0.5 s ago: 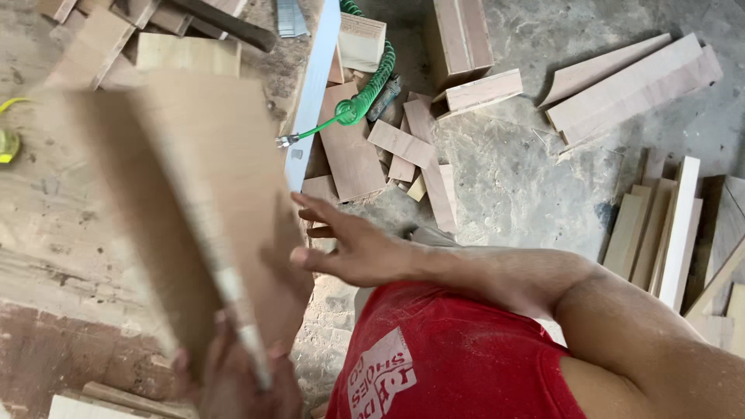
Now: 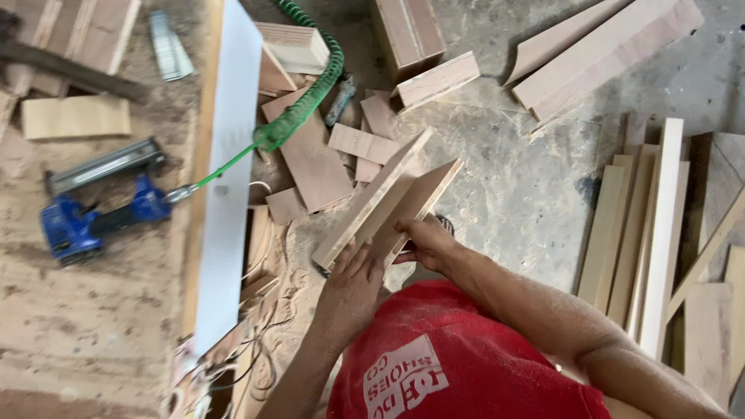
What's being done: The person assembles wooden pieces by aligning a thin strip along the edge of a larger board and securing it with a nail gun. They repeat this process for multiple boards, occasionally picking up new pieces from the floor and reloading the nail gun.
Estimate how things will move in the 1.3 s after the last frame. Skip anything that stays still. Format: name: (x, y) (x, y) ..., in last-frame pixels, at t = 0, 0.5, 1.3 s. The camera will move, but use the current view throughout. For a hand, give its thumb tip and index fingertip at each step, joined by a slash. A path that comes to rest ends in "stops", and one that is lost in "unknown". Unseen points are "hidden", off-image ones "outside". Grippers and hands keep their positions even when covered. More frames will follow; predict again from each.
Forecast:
U-shaped plywood assembly: (388, 204) (475, 170) (450, 110)
left hand: (379, 291)/(379, 267) (423, 325)/(396, 316) (422, 308)/(398, 298)
right hand: (396, 234)/(401, 228) (472, 181)/(475, 184) (458, 167)/(466, 152)

